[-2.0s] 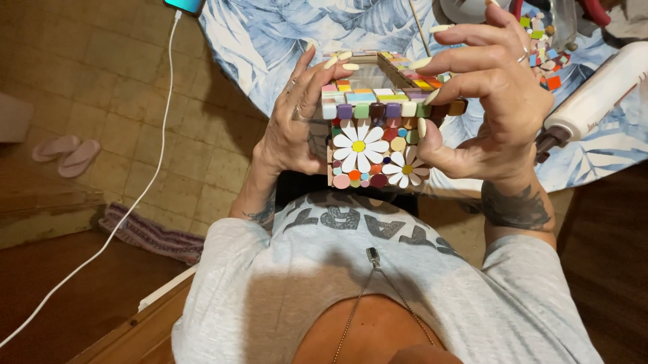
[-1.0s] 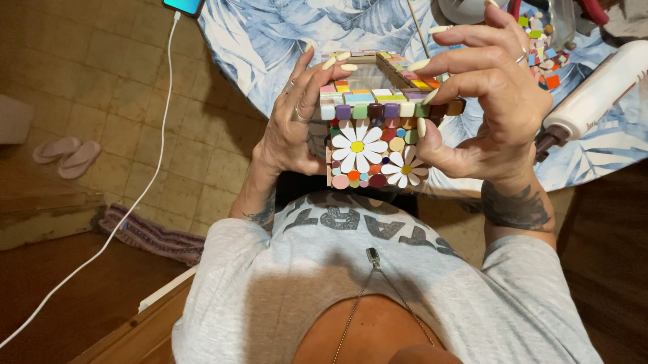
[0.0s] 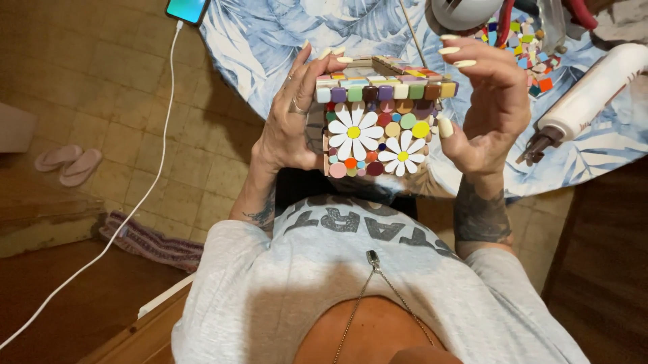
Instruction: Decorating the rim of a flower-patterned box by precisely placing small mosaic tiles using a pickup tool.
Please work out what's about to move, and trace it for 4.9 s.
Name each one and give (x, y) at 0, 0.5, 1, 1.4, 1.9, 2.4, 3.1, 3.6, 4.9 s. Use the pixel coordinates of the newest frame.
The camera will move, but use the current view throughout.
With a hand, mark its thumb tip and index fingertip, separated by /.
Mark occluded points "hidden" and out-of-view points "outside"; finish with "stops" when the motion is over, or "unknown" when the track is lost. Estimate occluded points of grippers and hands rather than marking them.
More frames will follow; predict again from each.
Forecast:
wooden daisy mosaic box with hinged lid: (380, 119) (378, 121) (378, 122) (394, 71) (400, 15) (389, 19) outside outside outside
left hand: (352, 154)/(321, 61) (355, 156)/(320, 64) (353, 163)/(323, 63) (367, 124)/(331, 7) (358, 72)/outside (410, 96)/(333, 48) (355, 59)/outside (347, 20)/outside (354, 33)/outside
right hand: (446, 116)/(464, 71) (424, 104)/(434, 81) (421, 116)/(441, 75) (431, 103)/(424, 32) (445, 48)/outside (439, 31)/outside outside outside outside

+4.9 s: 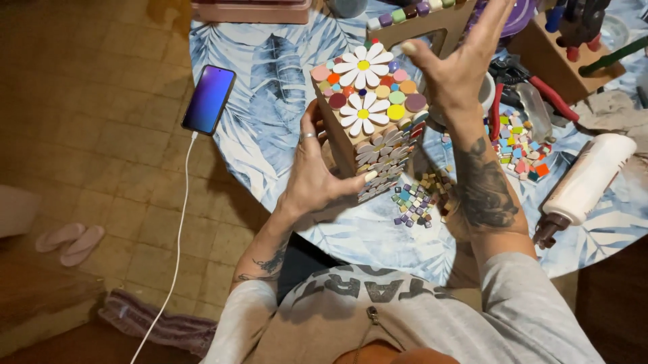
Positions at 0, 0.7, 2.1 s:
wooden daisy mosaic box with hinged lid: (377, 109) (376, 117) (378, 125)
left hand: (367, 175)/(317, 100) (370, 184)/(317, 108) (377, 192)/(322, 114)
right hand: (411, 47)/outside (394, 40)/outside (542, 40)/(559, 15)

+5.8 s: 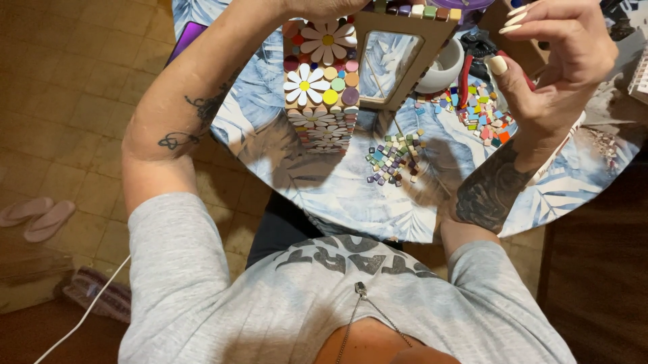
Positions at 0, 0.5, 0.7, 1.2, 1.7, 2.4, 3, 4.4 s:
wooden daisy mosaic box with hinged lid: hidden hidden hidden (345, 61) (336, 59) (330, 60) (330, 87) (334, 53)
right hand: (493, 49)/(511, 31) (474, 43)/(488, 14) (460, 41)/outside (459, 13)/outside outside outside outside (401, 34)/(392, 24)

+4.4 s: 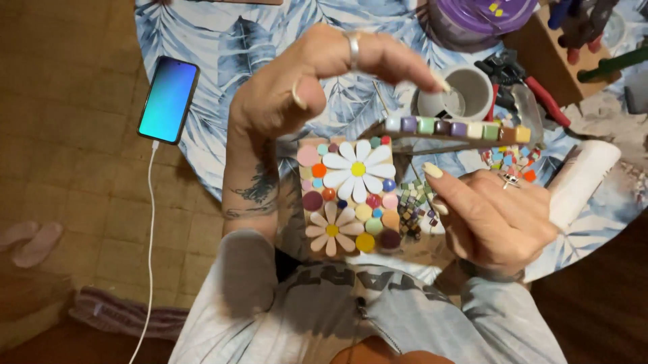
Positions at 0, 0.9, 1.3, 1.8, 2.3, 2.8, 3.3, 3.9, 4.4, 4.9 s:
left hand: (294, 97)/(429, 75) (295, 90)/(410, 100) (301, 86)/(409, 94) (306, 89)/(409, 96) (301, 101)/(405, 95) (265, 72)/(404, 54) (257, 67)/(393, 33) (256, 54)/(387, 22) (253, 61)/(388, 34) (276, 97)/(404, 92)
right hand: (448, 181)/(436, 167) (428, 155)/(420, 140) (434, 156)/(421, 141) (431, 150)/(424, 136) (435, 157)/(422, 143) (471, 196)/(472, 127) (434, 189)/(430, 118) (430, 190)/(426, 117) (426, 183)/(426, 114) (428, 181)/(425, 116)

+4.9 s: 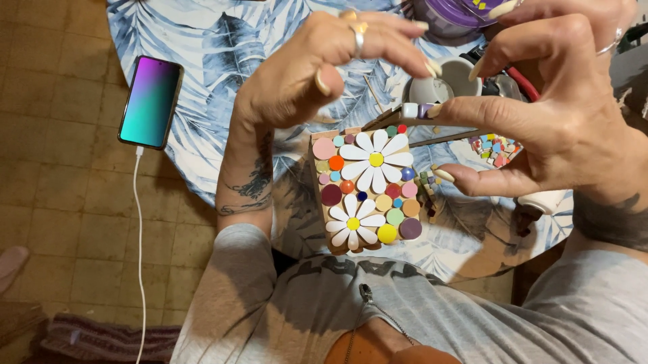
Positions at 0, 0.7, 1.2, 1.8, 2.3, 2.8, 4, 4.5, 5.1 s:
left hand: (319, 82)/(422, 81) (330, 110)/(425, 103) (331, 108)/(424, 104) (332, 113)/(426, 106) (333, 113)/(428, 107) (334, 103)/(432, 91) (383, 86)/(465, 108) (374, 84)/(459, 106) (370, 84)/(457, 107)
right hand: (444, 170)/(439, 105) (461, 161)/(467, 100) (452, 167)/(455, 104) (448, 163)/(457, 113) (442, 165)/(459, 115) (427, 193)/(437, 156) (500, 142)/(493, 121) (473, 109)/(482, 103) (481, 110)/(471, 110)

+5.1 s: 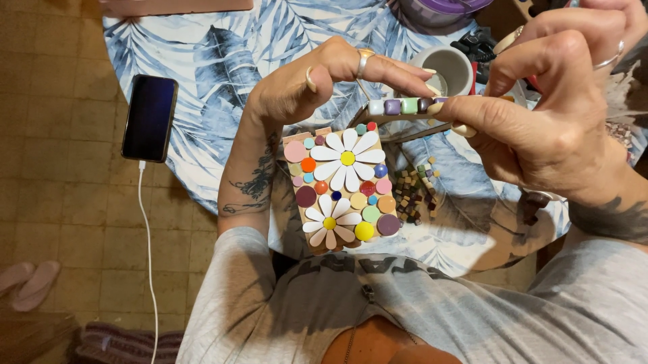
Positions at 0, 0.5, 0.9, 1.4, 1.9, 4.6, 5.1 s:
left hand: (310, 83)/(423, 97) (309, 85)/(423, 95) (305, 86)/(422, 95) (305, 85)/(421, 96) (306, 88)/(421, 98) (281, 17)/(306, 39) (315, 31)/(323, 35)

